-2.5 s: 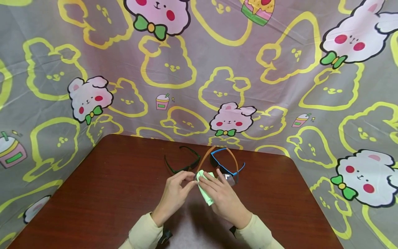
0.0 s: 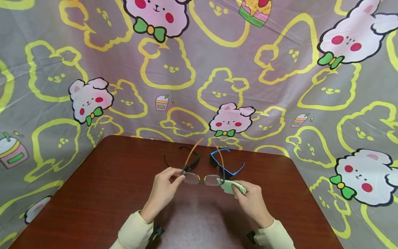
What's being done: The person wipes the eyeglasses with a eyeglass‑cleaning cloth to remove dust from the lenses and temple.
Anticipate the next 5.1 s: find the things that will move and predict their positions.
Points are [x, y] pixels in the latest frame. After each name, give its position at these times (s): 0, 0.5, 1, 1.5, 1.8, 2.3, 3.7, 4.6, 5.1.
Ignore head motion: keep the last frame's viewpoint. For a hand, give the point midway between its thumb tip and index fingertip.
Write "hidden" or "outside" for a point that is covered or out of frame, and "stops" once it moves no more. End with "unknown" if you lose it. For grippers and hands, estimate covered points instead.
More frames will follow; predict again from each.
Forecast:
clear eyeglasses with orange temples: [202, 178] [205, 181] [206, 183] [207, 182] [208, 182] [208, 181] [209, 186] stops
light green cleaning cloth: [231, 187] [236, 177] [232, 176] [231, 176] [229, 176] [224, 175] [228, 178] [232, 176] [234, 175]
left hand: [184, 175] [187, 179] [190, 181] [191, 181] [192, 181] [192, 181] [194, 184] stops
right hand: [230, 185] [239, 177] [234, 179] [227, 179] [226, 179] [225, 178] [231, 182] [235, 179] [236, 177]

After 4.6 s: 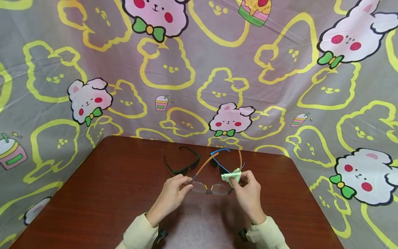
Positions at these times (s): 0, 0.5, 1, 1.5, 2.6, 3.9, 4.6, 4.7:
clear eyeglasses with orange temples: [209, 187] [209, 189] [208, 191] [208, 192] [200, 198] [191, 201] stops
light green cleaning cloth: [232, 176] [234, 175] [238, 173] [240, 172] [248, 165] [212, 180] [206, 182] [206, 182]
right hand: [235, 179] [237, 178] [241, 175] [243, 174] [252, 167] [214, 182] [207, 183] [206, 183]

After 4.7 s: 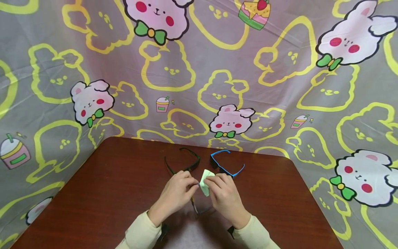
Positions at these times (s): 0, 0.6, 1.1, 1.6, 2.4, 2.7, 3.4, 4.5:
light green cleaning cloth: [206, 182] [203, 186] [204, 183] [203, 184] [207, 182] [209, 182] [213, 181] [221, 180]
right hand: [206, 183] [202, 186] [203, 184] [204, 184] [207, 182] [208, 181] [214, 179] [221, 178]

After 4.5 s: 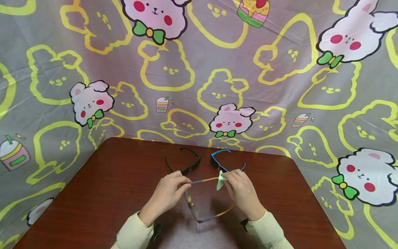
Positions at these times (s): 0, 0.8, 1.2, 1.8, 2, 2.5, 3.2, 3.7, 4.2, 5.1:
clear eyeglasses with orange temples: [191, 203] [185, 201] [172, 193] [140, 175] [135, 174] [125, 175] [117, 175] [114, 172] stops
light green cleaning cloth: [221, 180] [229, 177] [241, 174] [242, 177] [242, 178] [241, 180] [238, 181] [236, 186] [234, 190] [234, 192]
left hand: [191, 186] [184, 184] [165, 174] [124, 162] [118, 163] [106, 166] [98, 170] [94, 167] [93, 169] [101, 163]
right hand: [221, 178] [231, 176] [243, 172] [245, 175] [244, 175] [243, 175] [243, 183] [241, 187] [237, 187] [235, 189]

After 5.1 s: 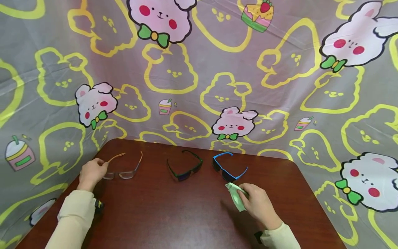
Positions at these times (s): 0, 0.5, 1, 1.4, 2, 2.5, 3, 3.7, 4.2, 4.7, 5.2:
light green cleaning cloth: [236, 195] [236, 196] [237, 196] [238, 197] [238, 197] [238, 197] [237, 196] [236, 195] [239, 188] [238, 184] [232, 183]
black sunglasses with blue mirrored lenses: [190, 172] [190, 172] [190, 172] [190, 172] [189, 172] [189, 172] [192, 169] [197, 165] [200, 168] [206, 173] [210, 174]
left hand: [104, 164] [146, 159] [172, 171] [178, 177] [179, 179] [181, 177] [183, 171] [181, 168] [181, 171] [185, 175] [188, 176]

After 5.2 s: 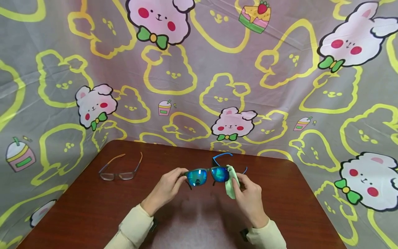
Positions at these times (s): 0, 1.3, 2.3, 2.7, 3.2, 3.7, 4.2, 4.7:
light green cleaning cloth: [231, 183] [229, 171] [221, 171] [219, 172] [217, 174] [215, 174] [211, 176] [205, 180]
left hand: [188, 177] [189, 177] [193, 178] [194, 178] [197, 179] stops
right hand: [232, 179] [229, 177] [222, 180] [223, 181] [221, 182] [219, 182] [215, 185] [209, 189]

